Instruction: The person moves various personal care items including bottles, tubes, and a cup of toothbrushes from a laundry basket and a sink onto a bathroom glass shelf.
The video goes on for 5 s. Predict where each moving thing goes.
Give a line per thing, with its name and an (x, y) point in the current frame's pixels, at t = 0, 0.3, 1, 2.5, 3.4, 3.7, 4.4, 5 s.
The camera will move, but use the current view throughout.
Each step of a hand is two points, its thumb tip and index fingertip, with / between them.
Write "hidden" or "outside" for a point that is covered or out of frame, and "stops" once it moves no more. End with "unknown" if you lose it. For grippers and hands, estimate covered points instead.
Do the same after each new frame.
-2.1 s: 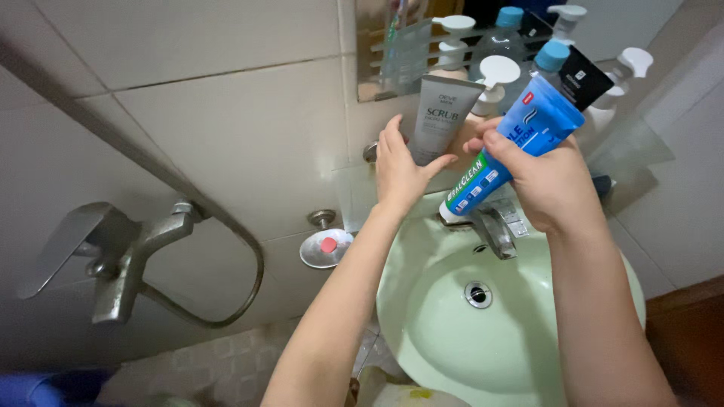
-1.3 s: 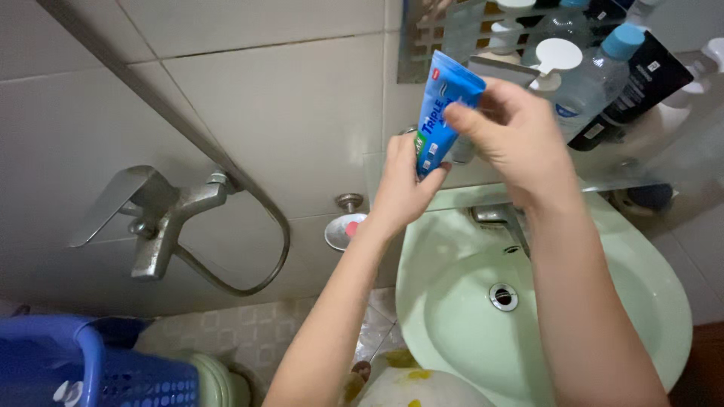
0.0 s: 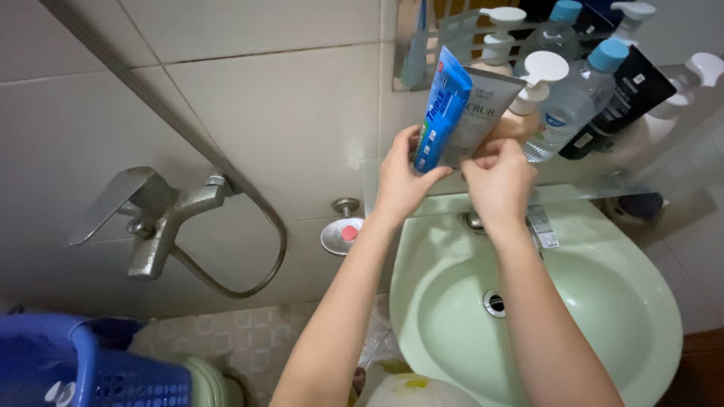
blue toothpaste tube: (440, 116) (414, 90) stops
white pump bottle: hidden hidden outside (57, 400) outside outside (279, 182) (359, 127)
left hand: (450, 171)/(417, 125) (418, 170)/(377, 128) (188, 332)/(160, 314) (75, 397)/(54, 385) outside outside (275, 188)/(264, 125) (381, 171)/(369, 131)
right hand: (466, 159)/(485, 150) (447, 163)/(465, 165) (189, 321)/(193, 295) outside outside outside (306, 178)/(339, 147) (358, 130)/(386, 93)

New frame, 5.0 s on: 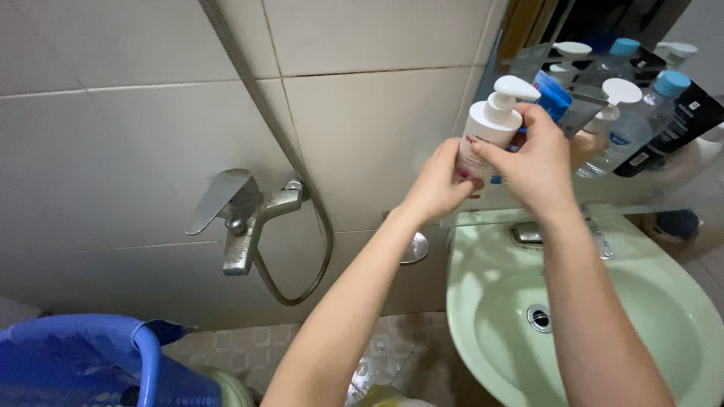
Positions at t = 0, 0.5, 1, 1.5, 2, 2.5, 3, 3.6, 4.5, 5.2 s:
white pump bottle: (484, 141) (477, 131) (472, 137) (484, 134) (493, 127) (459, 157) stops
green bottle with large black cap: outside outside outside outside outside outside outside hidden hidden (141, 404)
left hand: (479, 184)/(469, 147) (478, 185)/(467, 131) (451, 183)/(459, 142) (471, 189)/(459, 145) (471, 191)/(453, 138) (351, 219)/(321, 176) (18, 390)/outside outside outside/(119, 399) outside/(138, 397)
right hand: (476, 145)/(502, 112) (462, 139)/(505, 123) (457, 159)/(488, 137) (463, 147)/(504, 140) (464, 151)/(512, 135) (363, 177)/(380, 164) outside outside outside outside

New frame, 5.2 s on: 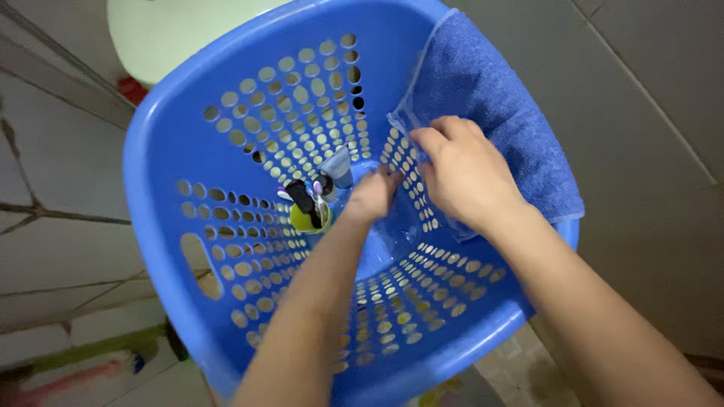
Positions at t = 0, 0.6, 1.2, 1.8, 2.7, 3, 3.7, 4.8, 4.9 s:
green bottle with large black cap: (390, 181) (514, 204) hidden hidden hidden hidden hidden hidden hidden
left hand: (386, 199)/(400, 177) (505, 236)/(553, 166) unknown
right hand: (427, 166)/(417, 137) (467, 262)/(466, 190) unknown

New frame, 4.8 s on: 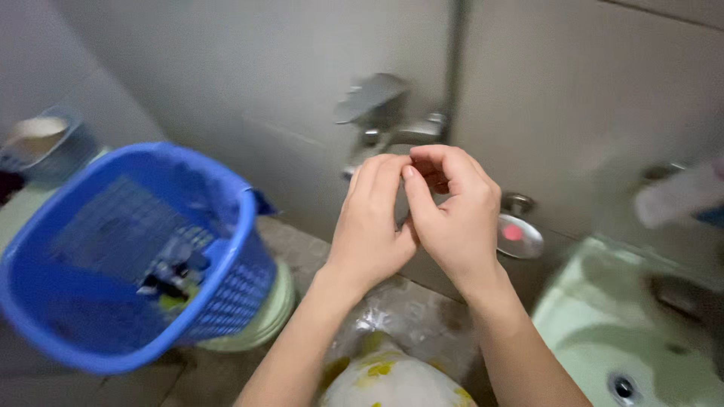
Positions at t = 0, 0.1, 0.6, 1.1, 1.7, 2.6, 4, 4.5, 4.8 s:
blue Feather shave gel tube: (197, 258) (197, 258) (197, 258) (197, 259) (197, 260) (156, 212) (598, 236) outside outside
left hand: (415, 200)/(412, 161) (366, 201)/(354, 163) (172, 221)/(156, 197) (179, 244)/(176, 237) (194, 255)/(192, 252) (121, 196)/(120, 193) (682, 247)/(662, 88) outside outside
right hand: (411, 168)/(417, 152) (355, 171)/(359, 153) (158, 207)/(152, 190) (148, 220)/(141, 205) (176, 213)/(173, 205) (175, 246)/(181, 218) (532, 295)/(557, 234) outside outside

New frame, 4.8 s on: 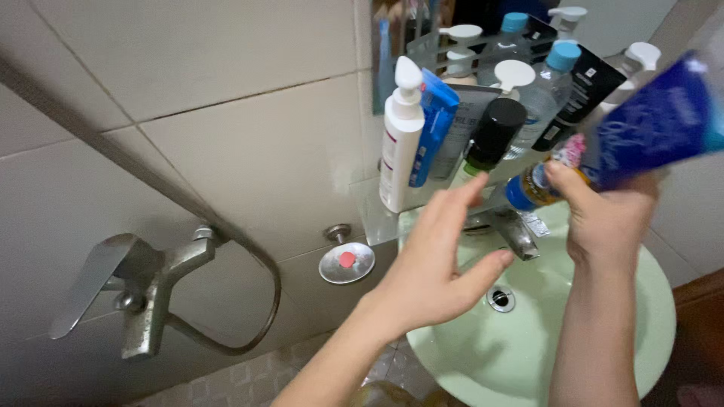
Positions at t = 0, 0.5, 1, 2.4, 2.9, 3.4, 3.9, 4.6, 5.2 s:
blue Feather shave gel tube: (611, 147) (547, 139) (549, 133) hidden hidden hidden hidden hidden hidden
left hand: (504, 261)/(481, 177) (502, 231)/(492, 215) (480, 200)/(462, 195) outside outside outside outside outside outside
right hand: (551, 166)/(596, 129) (514, 164)/(535, 144) (509, 183)/(540, 160) outside outside outside outside outside outside

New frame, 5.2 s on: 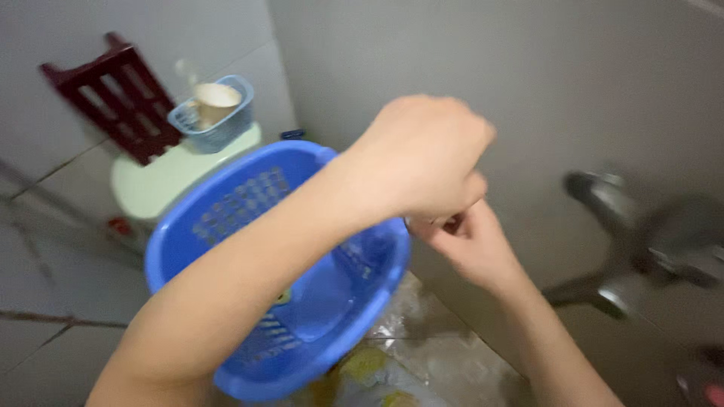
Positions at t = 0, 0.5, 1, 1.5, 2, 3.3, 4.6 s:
small brown bottle with white label: (443, 220) outside outside outside outside hidden hidden
right hand: (416, 226)/(424, 190) outside outside outside outside (589, 347)/(628, 287) (287, 222)/(288, 204)

